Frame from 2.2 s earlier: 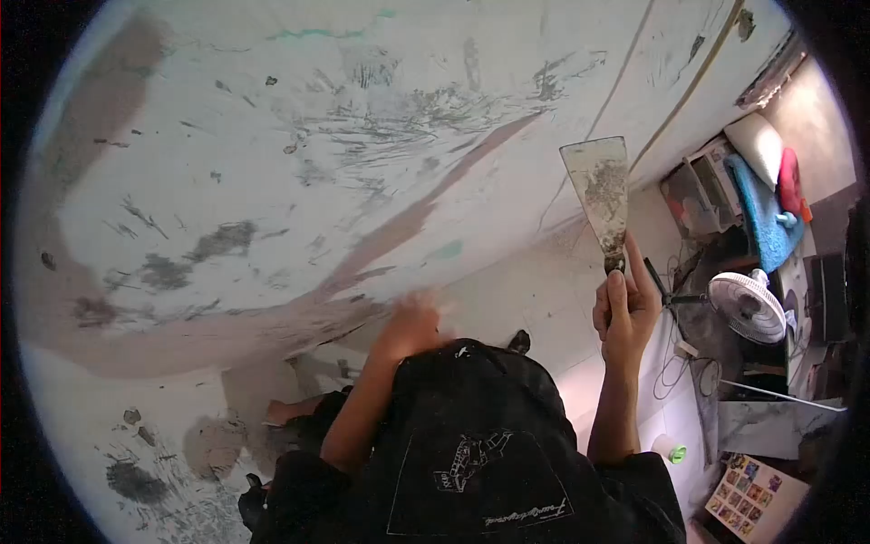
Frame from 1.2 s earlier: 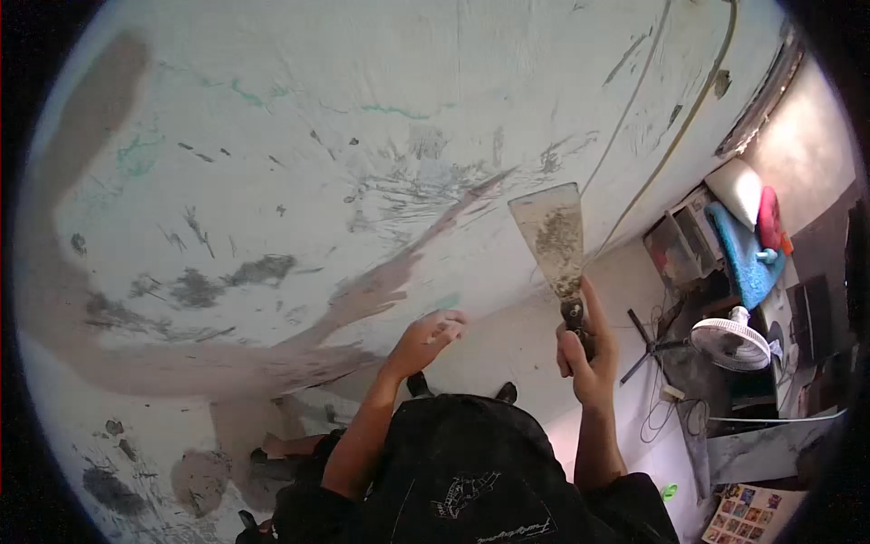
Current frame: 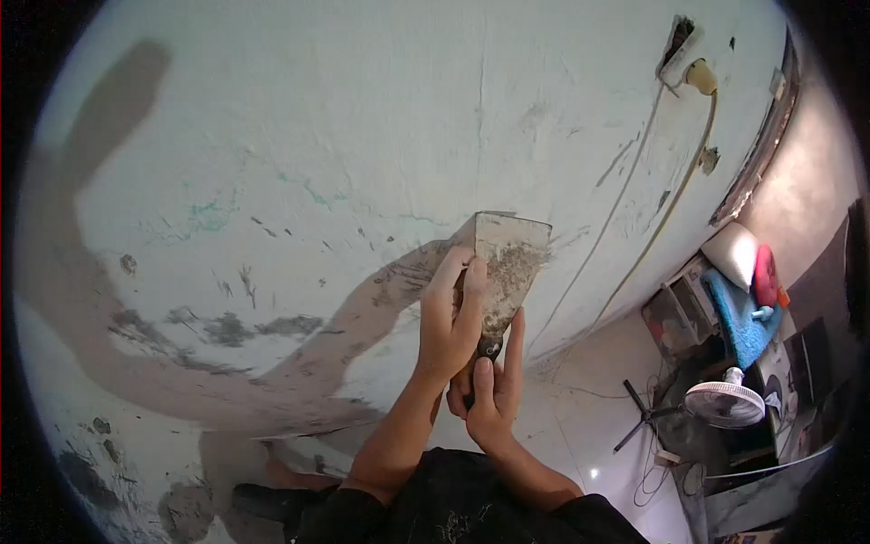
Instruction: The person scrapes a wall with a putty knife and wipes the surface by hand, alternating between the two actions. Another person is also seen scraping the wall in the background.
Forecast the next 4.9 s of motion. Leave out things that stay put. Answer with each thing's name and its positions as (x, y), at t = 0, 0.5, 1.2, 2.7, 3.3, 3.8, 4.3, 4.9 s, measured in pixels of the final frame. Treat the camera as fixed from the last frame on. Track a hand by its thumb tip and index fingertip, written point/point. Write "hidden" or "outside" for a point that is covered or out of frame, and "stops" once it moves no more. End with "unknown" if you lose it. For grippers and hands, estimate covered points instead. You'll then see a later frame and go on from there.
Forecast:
metal putty knife with black handle: (500, 294) (562, 268) (518, 278) (515, 278) (523, 274) (522, 270) (515, 279) (571, 314)
left hand: (477, 262)/(483, 266) (534, 245)/(543, 257) (491, 239)/(501, 260) (487, 248)/(493, 276) (494, 249)/(501, 272) (492, 239)/(497, 267) (482, 245)/(495, 269) (499, 406)/(501, 386)
right hand: (484, 360)/(518, 314) (542, 348)/(576, 295) (523, 340)/(530, 294) (527, 344)/(531, 299) (530, 337)/(538, 293) (529, 337)/(537, 290) (522, 343)/(534, 296) (571, 367)/(582, 330)

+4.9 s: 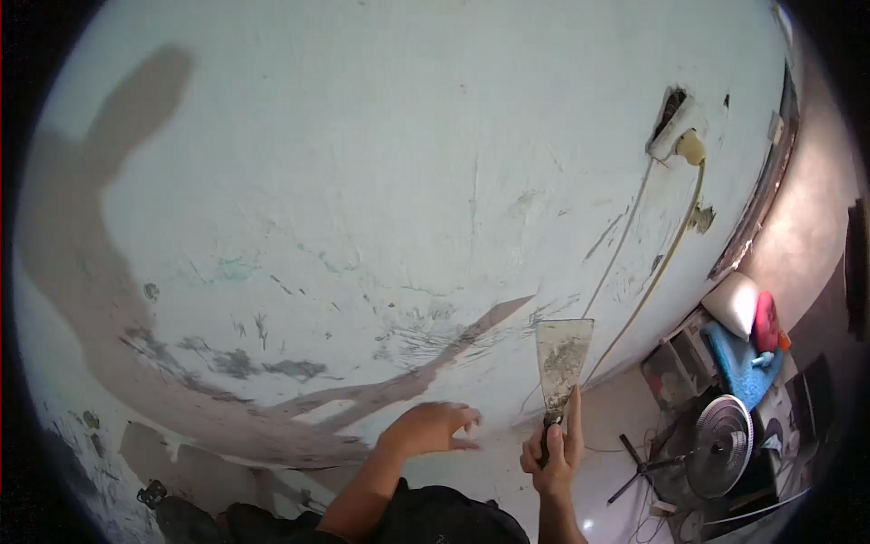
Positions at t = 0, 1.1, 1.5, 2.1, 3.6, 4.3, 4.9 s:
metal putty knife with black handle: (559, 374) (515, 339) (517, 337) (520, 334) (518, 335) (520, 340) (517, 329)
left hand: (486, 455)/(490, 438) (491, 313)/(497, 331) (491, 313)/(499, 332) (495, 305)/(504, 326) (494, 303)/(501, 328) (494, 302)/(509, 318) (491, 292)/(500, 315)
right hand: (556, 423)/(570, 389) (519, 398)/(531, 358) (520, 395)/(532, 354) (521, 393)/(535, 351) (518, 396)/(531, 354) (520, 400)/(530, 358) (515, 392)/(526, 351)

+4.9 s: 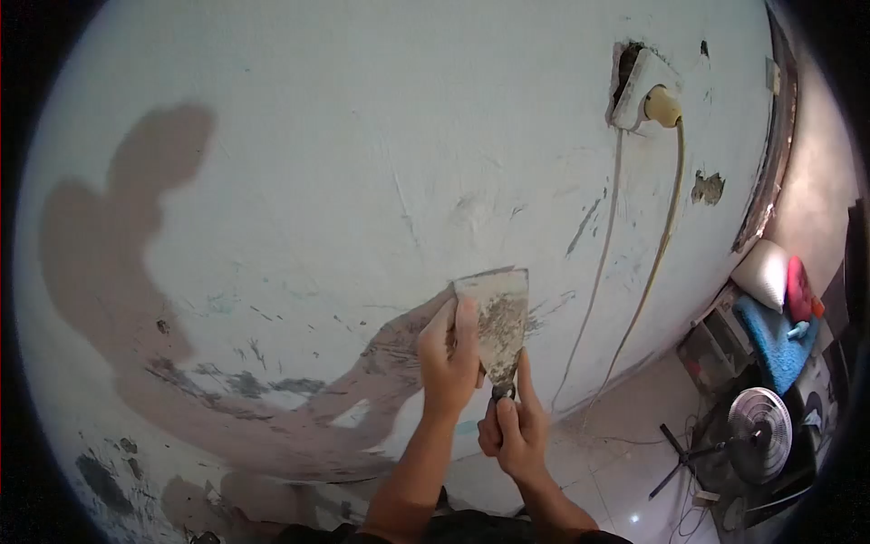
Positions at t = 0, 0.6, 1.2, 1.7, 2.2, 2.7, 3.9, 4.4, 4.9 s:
metal putty knife with black handle: (500, 335) (505, 340) (509, 331) (512, 322) (517, 325) (513, 335) (520, 333) (531, 323) (541, 307)
left hand: (464, 300)/(480, 322) (467, 300)/(488, 321) (472, 290)/(491, 315) (464, 299)/(489, 321) (481, 295)/(498, 322) (479, 303)/(494, 330) (490, 294)/(505, 322) (501, 281)/(515, 314) (503, 274)/(521, 307)
right hand: (504, 399)/(519, 355) (511, 397)/(525, 353) (514, 394)/(528, 350) (527, 385)/(542, 335) (532, 385)/(546, 339) (522, 397)/(532, 356) (527, 398)/(541, 353) (541, 383)/(549, 339) (552, 371)/(555, 331)

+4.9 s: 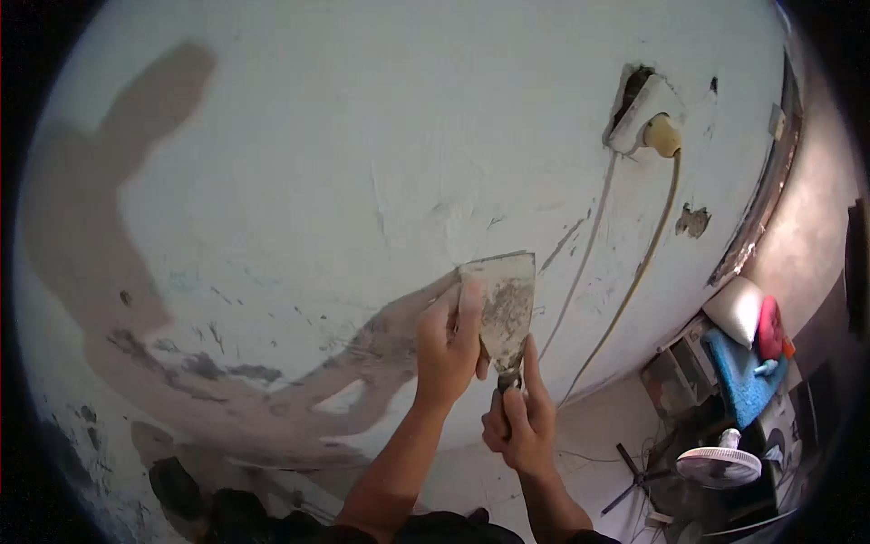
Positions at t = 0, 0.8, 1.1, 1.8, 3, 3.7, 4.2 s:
metal putty knife with black handle: (506, 322) (505, 323) (497, 324) (480, 336) (561, 416) (479, 329) (481, 326)
left hand: (469, 286)/(485, 320) (461, 285)/(480, 320) (452, 294)/(472, 325) (427, 299)/(454, 331) (485, 409)/(511, 387) (494, 354)/(497, 349) (493, 347)/(485, 339)
right hand: (510, 389)/(518, 347) (517, 389)/(528, 340) (512, 391)/(523, 342) (499, 399)/(509, 351) (549, 459)/(568, 436) (480, 401)/(497, 354) (477, 397)/(504, 358)

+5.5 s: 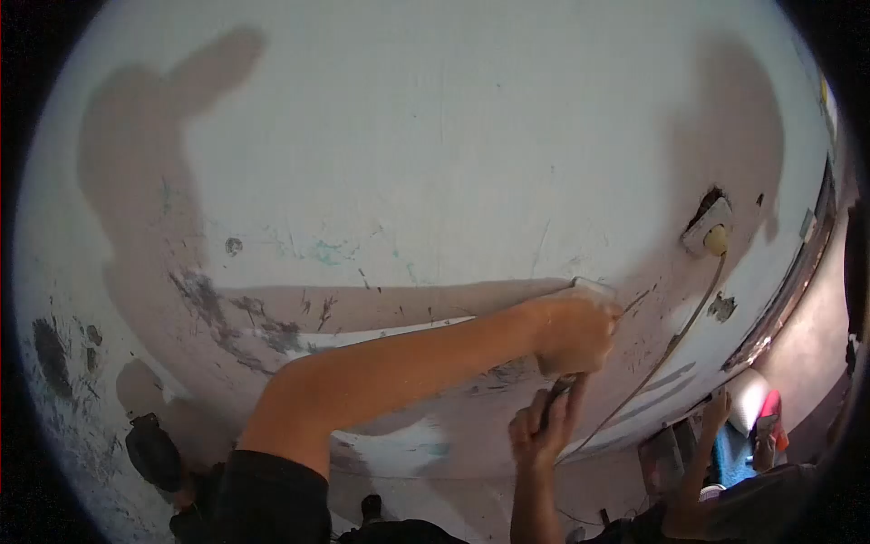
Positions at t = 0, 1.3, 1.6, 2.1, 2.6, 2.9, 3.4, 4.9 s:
metal putty knife with black handle: (575, 340) (542, 366) (547, 363) (550, 361) (557, 359) (552, 357) (549, 371) (547, 364)
left hand: (559, 363)/(565, 353) (564, 376)/(552, 372) (566, 375)/(554, 368) (562, 378)/(555, 368) (568, 376)/(562, 366) (563, 373)/(557, 365) (563, 390)/(554, 379) (568, 372)/(561, 372)
right hand: (567, 392)/(578, 364) (555, 421)/(566, 387) (557, 418)/(570, 386) (554, 418)/(567, 382) (565, 412)/(579, 380) (560, 411)/(573, 379) (555, 425)/(567, 393) (561, 422)/(568, 389)

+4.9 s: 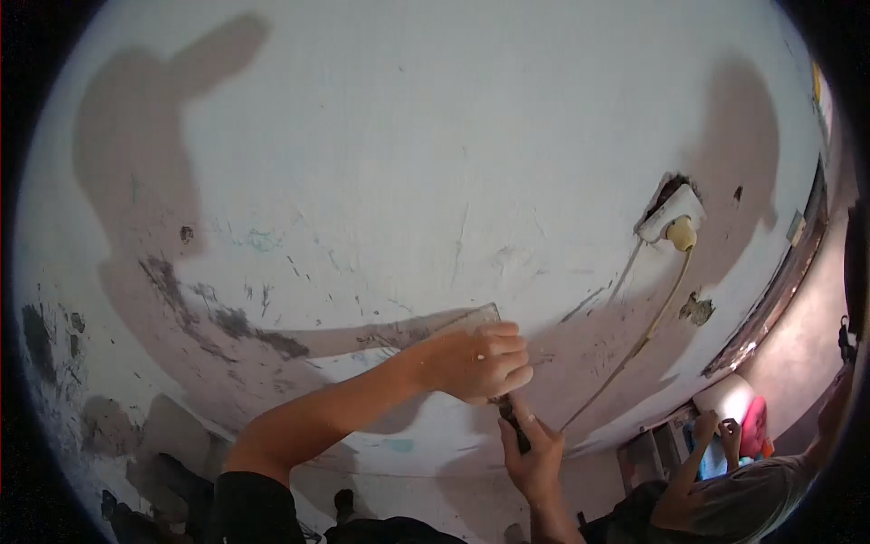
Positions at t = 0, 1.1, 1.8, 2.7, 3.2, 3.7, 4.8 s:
metal putty knife with black handle: (487, 362) (500, 351) (479, 451) (508, 375) (483, 377) stops
left hand: (509, 371)/(498, 371) (509, 374)/(501, 366) (344, 481)/(336, 463) (357, 478)/(364, 477) (375, 483)/(382, 480) (383, 489)/(390, 486) (307, 473)/(314, 466)
right hand: (504, 424)/(510, 389) (507, 414)/(510, 386) (499, 488)/(503, 473) (509, 437)/(523, 403) (484, 437)/(502, 404) (489, 429)/(508, 401) (485, 430)/(504, 397)

